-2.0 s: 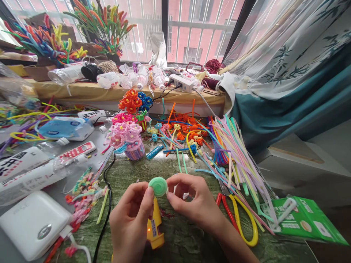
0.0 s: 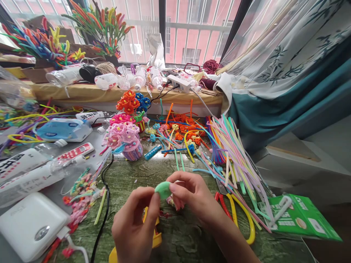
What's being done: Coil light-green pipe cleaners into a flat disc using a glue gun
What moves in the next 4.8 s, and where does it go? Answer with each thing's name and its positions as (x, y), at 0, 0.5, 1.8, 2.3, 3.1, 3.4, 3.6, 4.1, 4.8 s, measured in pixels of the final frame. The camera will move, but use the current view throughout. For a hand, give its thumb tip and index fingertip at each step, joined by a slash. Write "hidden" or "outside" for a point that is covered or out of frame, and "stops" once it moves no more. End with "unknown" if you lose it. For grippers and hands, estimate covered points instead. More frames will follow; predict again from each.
light-green coiled pipe cleaner disc: (163, 190) (163, 200) (160, 195) (156, 190) (151, 195) (155, 197) (160, 197) (165, 183) (160, 157)
left hand: (158, 195)/(158, 198) (164, 196)/(159, 211) (158, 193)/(154, 206) (152, 190)/(150, 201) (150, 196)/(145, 202) (155, 198)/(149, 205) (163, 199)/(154, 206) (164, 181)/(158, 192) (159, 157)/(154, 166)
right hand: (166, 187)/(165, 191) (159, 198)/(164, 200) (168, 182)/(169, 184) (173, 172)/(172, 170) (183, 164)/(179, 165) (187, 161)/(187, 165) (193, 156)/(186, 161) (190, 156)/(190, 160) (189, 153)/(185, 158)

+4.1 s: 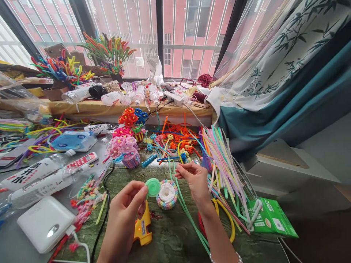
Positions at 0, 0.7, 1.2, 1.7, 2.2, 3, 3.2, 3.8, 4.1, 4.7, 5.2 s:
light-green coiled pipe cleaner disc: (152, 187) (150, 166) (143, 172) (152, 178) (146, 172) (148, 182) (149, 183) (149, 185) (146, 189) (143, 192) (144, 194)
left hand: (151, 185)/(148, 194) (148, 167)/(145, 173) (141, 170)/(138, 178) (151, 177)/(148, 184) (144, 173)/(143, 178) (148, 183)/(145, 189) (148, 184)/(146, 190) (148, 186)/(145, 193) (143, 189)/(141, 196) (141, 191)/(140, 200) (142, 192)/(141, 200)
right hand: (176, 165)/(177, 168) (177, 162)/(175, 166) (175, 166)/(176, 170) (174, 168)/(173, 171) (169, 164)/(166, 168) (170, 163)/(168, 164) (170, 164)/(173, 177) (172, 167)/(173, 176) (177, 167)/(174, 168) (172, 170)/(172, 168) (164, 175)/(165, 175)

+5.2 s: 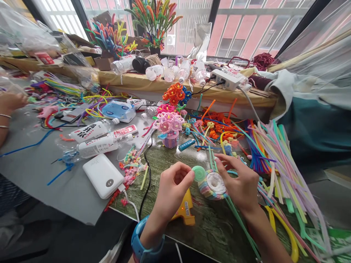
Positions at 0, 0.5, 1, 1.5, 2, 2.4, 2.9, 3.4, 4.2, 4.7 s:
light-green coiled pipe cleaner disc: (199, 174) (201, 176) (202, 177) (201, 175) (204, 174) (204, 173) (201, 175) (204, 174) (204, 176) (206, 171)
left hand: (197, 172)/(194, 179) (200, 174)/(197, 182) (201, 175)/(199, 182) (198, 172)/(197, 180) (201, 174)/(200, 180) (200, 176)/(200, 177) (197, 174)/(196, 180) (202, 176)/(201, 181) (201, 177)/(198, 185) (199, 175)/(197, 175)
right hand: (217, 161)/(215, 160) (205, 173)/(206, 178) (204, 175)/(206, 178) (203, 176)/(207, 180) (203, 177)/(205, 180) (204, 181)/(204, 178) (208, 182)/(203, 185) (205, 179)/(202, 180) (207, 176)/(204, 180) (207, 179)/(206, 174)

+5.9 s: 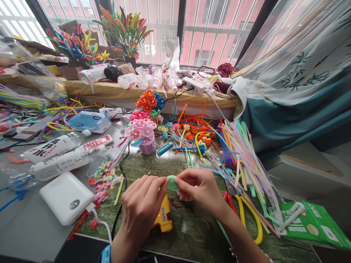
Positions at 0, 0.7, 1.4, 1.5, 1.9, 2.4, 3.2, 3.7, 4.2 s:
left hand: (166, 181)/(166, 186) (166, 181)/(167, 185) (163, 179)/(166, 177) (163, 179)/(166, 178) (165, 179)/(168, 177) (168, 181)/(170, 177) (168, 184)/(173, 177) (168, 185)/(174, 180) (168, 180)/(170, 172)
right hand: (170, 184)/(174, 188) (170, 185)/(173, 190) (173, 180)/(175, 184) (173, 179)/(175, 185) (172, 181)/(176, 184) (172, 180)/(176, 184) (174, 176)/(175, 180) (174, 177)/(174, 180) (173, 176)/(174, 177)

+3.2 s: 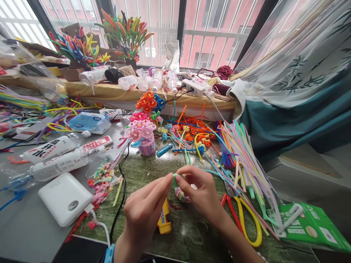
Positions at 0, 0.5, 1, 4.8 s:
yellow hot glue gun: (163, 217) (163, 217) (163, 217) (123, 206)
left hand: (168, 184)/(172, 178) (167, 186)/(173, 181) (167, 181)/(170, 173) (104, 206)/(108, 218)
right hand: (174, 177)/(174, 181) (174, 178)/(173, 181) (173, 177)/(173, 178) (172, 188)/(176, 182)

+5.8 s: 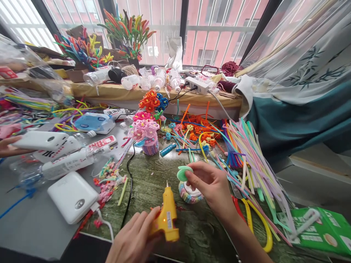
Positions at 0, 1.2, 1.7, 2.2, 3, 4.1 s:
light-green coiled pipe cleaner disc: (184, 173) (176, 177) (174, 180) (176, 177) (175, 181) (70, 245)
white power bank: (42, 140) (42, 140) (37, 146) (32, 151) (107, 168) (117, 168)
right hand: (183, 173)/(186, 172) (174, 181)/(178, 177) (172, 182)/(175, 180) (175, 179)/(177, 177) (172, 185)/(177, 181) (75, 249)/(72, 247)

